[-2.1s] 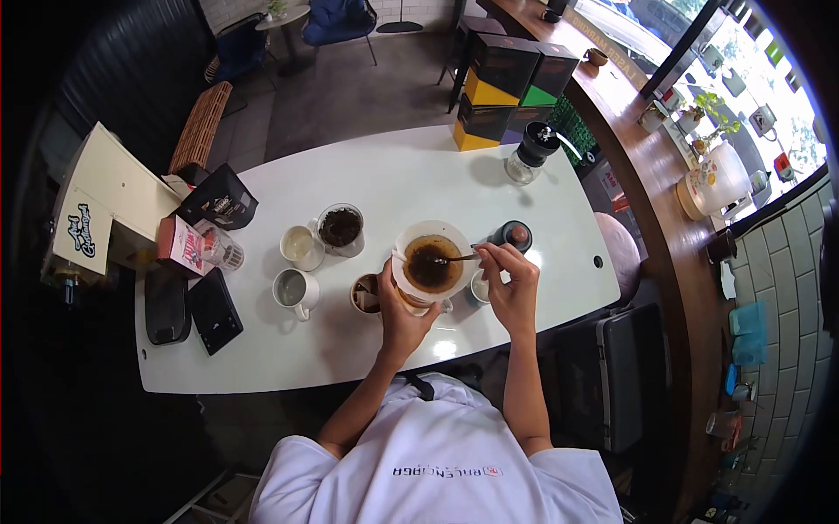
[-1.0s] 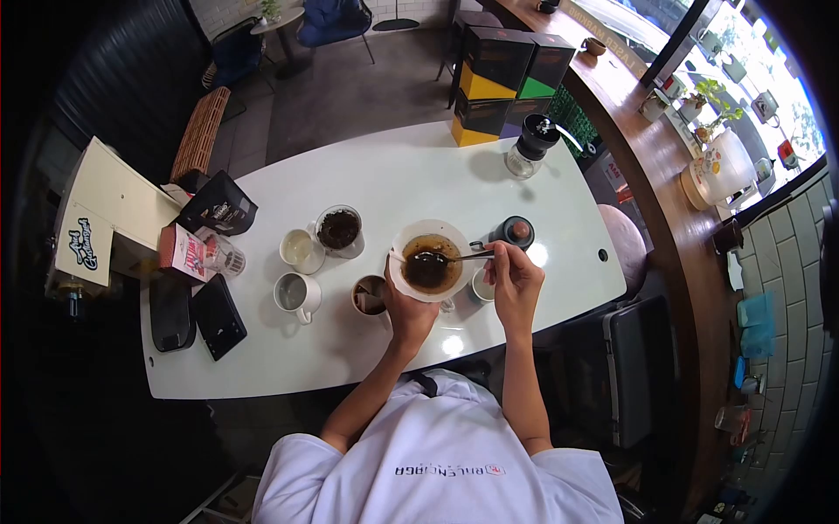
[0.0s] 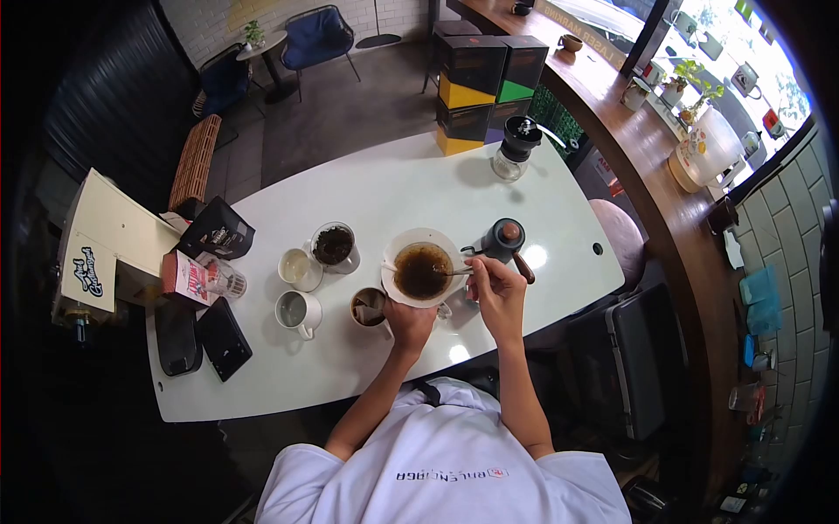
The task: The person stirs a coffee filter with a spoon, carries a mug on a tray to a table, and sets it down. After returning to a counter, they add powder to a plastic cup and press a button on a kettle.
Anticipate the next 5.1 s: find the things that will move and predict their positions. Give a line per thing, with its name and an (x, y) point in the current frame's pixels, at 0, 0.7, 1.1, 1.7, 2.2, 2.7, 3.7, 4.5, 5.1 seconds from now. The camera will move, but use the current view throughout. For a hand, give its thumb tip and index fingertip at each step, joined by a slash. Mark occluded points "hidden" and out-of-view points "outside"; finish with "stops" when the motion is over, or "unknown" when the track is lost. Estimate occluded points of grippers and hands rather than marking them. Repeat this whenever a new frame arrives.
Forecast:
black kettle lid with wooden knob: (509, 232) (509, 232) (509, 232) (509, 232) (508, 231) (556, 204) (510, 232) stops
right hand: (476, 262)/(466, 263) (475, 274)/(466, 272) (480, 271)/(473, 263) (522, 245)/(532, 228) (505, 238)/(516, 227) (550, 209)/(566, 201) (505, 239)/(517, 229) (527, 241)/(541, 227) (678, 351)/(683, 345)

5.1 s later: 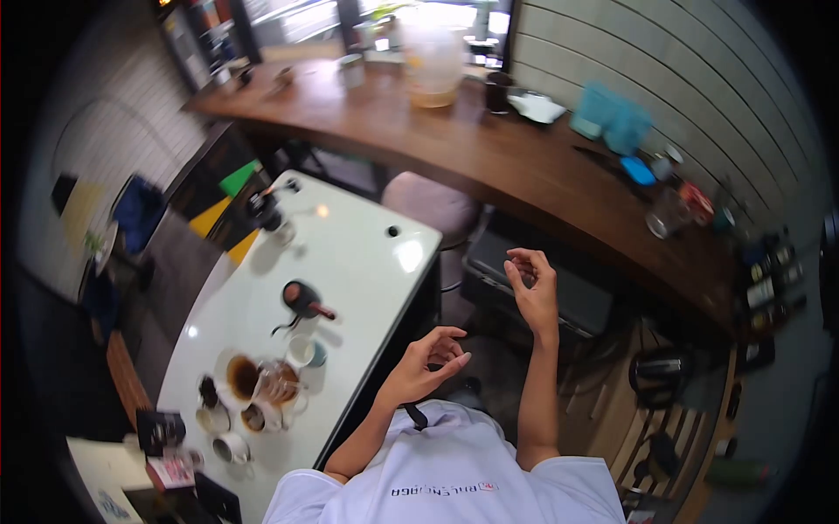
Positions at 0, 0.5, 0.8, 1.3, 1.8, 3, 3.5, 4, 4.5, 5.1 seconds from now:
clear plastic cup: (667, 215) (667, 215) (667, 215) (671, 214) (658, 207) (614, 184) stops
left hand: (467, 362)/(466, 340) (613, 342)/(617, 324) (636, 298)/(642, 279) (620, 228)/(620, 209) (623, 224)/(617, 197) (622, 209)/(604, 168) stops
right hand: (506, 264)/(510, 254) (663, 318)/(669, 311) (662, 288)/(678, 282) (651, 223)/(678, 219) (642, 217)/(662, 209) (650, 125)/(654, 139) (642, 123)/(649, 130) (646, 126)/(648, 123) (642, 133)/(648, 131) (636, 117)/(641, 119)

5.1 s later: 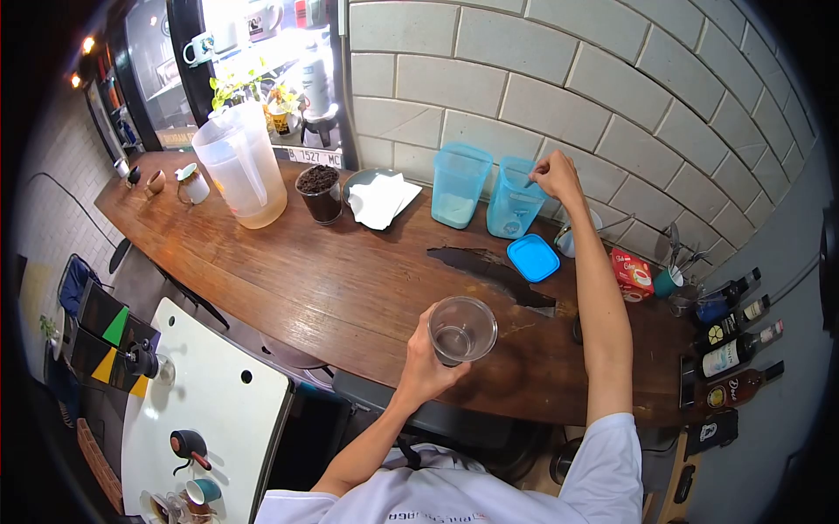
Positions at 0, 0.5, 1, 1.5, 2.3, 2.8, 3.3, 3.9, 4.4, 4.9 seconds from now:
clear plastic cup: (461, 330) (461, 329) (461, 329) (461, 328) (461, 328) (473, 345) (471, 348) (468, 359) (466, 361) (465, 354)
long metal spoon: (527, 185) (531, 186) (548, 183) (555, 176) (536, 253) (528, 322) (516, 334) (519, 360) (526, 356) (573, 277)
right hand: (528, 178)/(536, 177) (529, 175)/(540, 183) (564, 163)/(565, 178) (592, 164)/(586, 178) (596, 210)/(587, 234) (572, 276)/(570, 291) (541, 308)/(554, 318) (531, 380)/(559, 368) (560, 358)/(582, 357) (647, 261)/(633, 278)

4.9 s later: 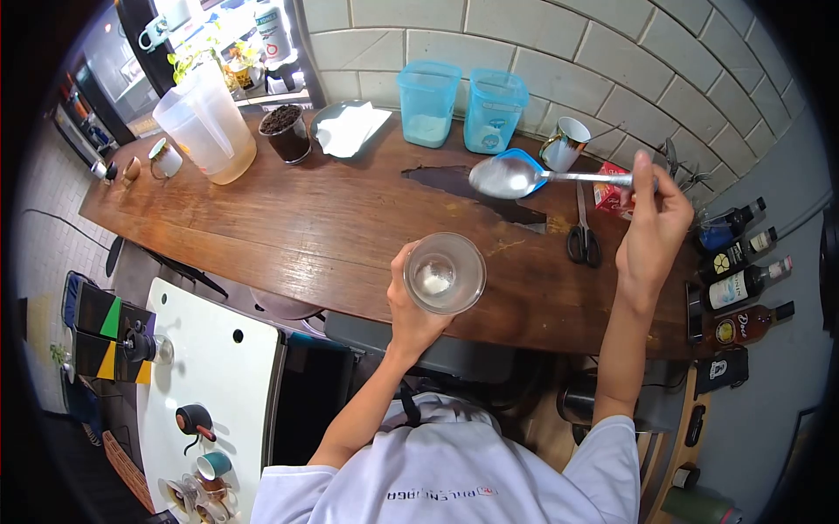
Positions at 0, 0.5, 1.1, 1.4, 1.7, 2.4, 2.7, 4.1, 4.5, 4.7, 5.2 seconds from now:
long metal spoon: (556, 176) (537, 75) (501, 91) (503, 92) (515, 89) (527, 85) (506, 88) (537, 80) (531, 88) (514, 136) (489, 224)
right hand: (641, 154)/(627, 175) (576, 53)/(580, 68) (511, 72)/(521, 81) (511, 78)/(523, 83) (531, 73)/(542, 79) (556, 63)/(562, 81) (516, 68)/(525, 76) (585, 72)/(589, 82) (584, 63)/(581, 80) (575, 87)/(573, 105) (535, 174)/(556, 189)

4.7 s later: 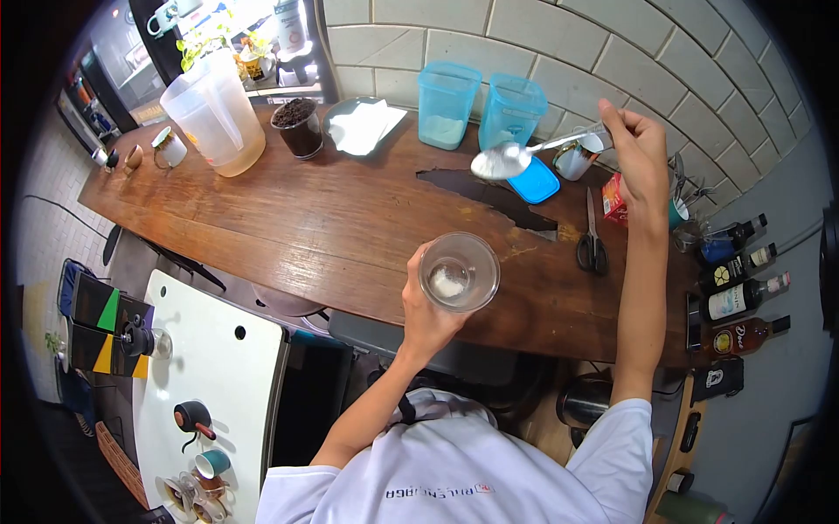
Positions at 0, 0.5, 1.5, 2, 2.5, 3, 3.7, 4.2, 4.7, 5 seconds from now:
black gooseneck kettle: (193, 417) (193, 417) (193, 417) (193, 417) (193, 417) (193, 417) (193, 417) (193, 417) (192, 417) (193, 397)
black kettle lid with wooden knob: (182, 417) (182, 417) (182, 417) (182, 417) (182, 417) (182, 417) (182, 417) (182, 417) (182, 417) (183, 396)
clear plastic cup: (459, 272) (459, 273) (459, 272) (457, 269) (458, 265) (455, 266) (263, 440) (256, 480) (238, 465) (235, 451)
long metal spoon: (540, 147) (522, 236) (582, 95) (534, 108) (526, 119) (526, 119) hidden hidden hidden hidden
left hand: (485, 294)/(435, 239) (485, 294)/(436, 241) (482, 293)/(433, 241) (481, 292)/(431, 238) (478, 289)/(437, 236) (482, 294)/(444, 237) (293, 449)/(239, 415) (273, 473)/(239, 471) (258, 465)/(222, 459) (256, 456)/(221, 441)
right hand: (600, 102)/(596, 119) (566, 188)/(583, 204) (638, 94)/(625, 98) (550, 85)/(549, 93) (556, 103)/(555, 96) (524, 205)/(522, 183) (270, 363)/(263, 353) (223, 434)/(191, 404) (216, 423)/(176, 410) (216, 402)/(178, 388)

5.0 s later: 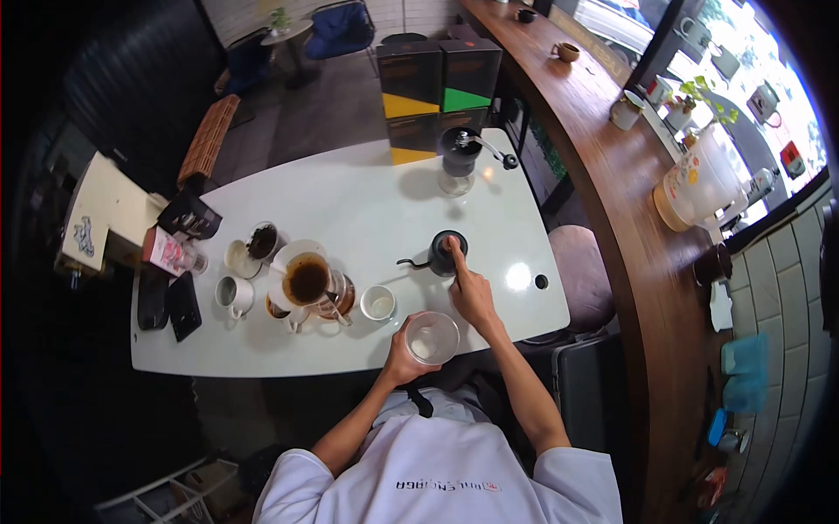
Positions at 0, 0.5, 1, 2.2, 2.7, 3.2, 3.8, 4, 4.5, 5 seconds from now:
black gooseneck kettle: (447, 254) (524, 254) (530, 262) (527, 267) (522, 261) (523, 273) (511, 263) (497, 257) (490, 252) (487, 250)
black kettle lid with wooden knob: (450, 245) (531, 247) (532, 260) (526, 267) (524, 259) (535, 264) (520, 255) (507, 250) (496, 244) (493, 242)
clear plastic cup: (431, 338) (451, 308) (454, 299) (454, 301) (455, 301) (454, 301) (447, 308) (447, 311) (453, 318) (451, 307)
left hand: (444, 364)/(432, 316) (464, 335)/(451, 286) (470, 324)/(453, 278) (470, 326)/(453, 282) (471, 327)/(453, 281) (472, 326)/(454, 281) (465, 330)/(450, 290) (467, 333)/(452, 290) (468, 343)/(456, 291) (473, 334)/(455, 286)
right hand: (461, 286)/(456, 236) (531, 287)/(542, 242) (539, 297)/(539, 258) (542, 308)/(526, 267) (536, 303)/(525, 259) (535, 308)/(547, 260) (515, 292)/(532, 253) (502, 288)/(520, 247) (493, 281)/(507, 241) (502, 301)/(514, 262)

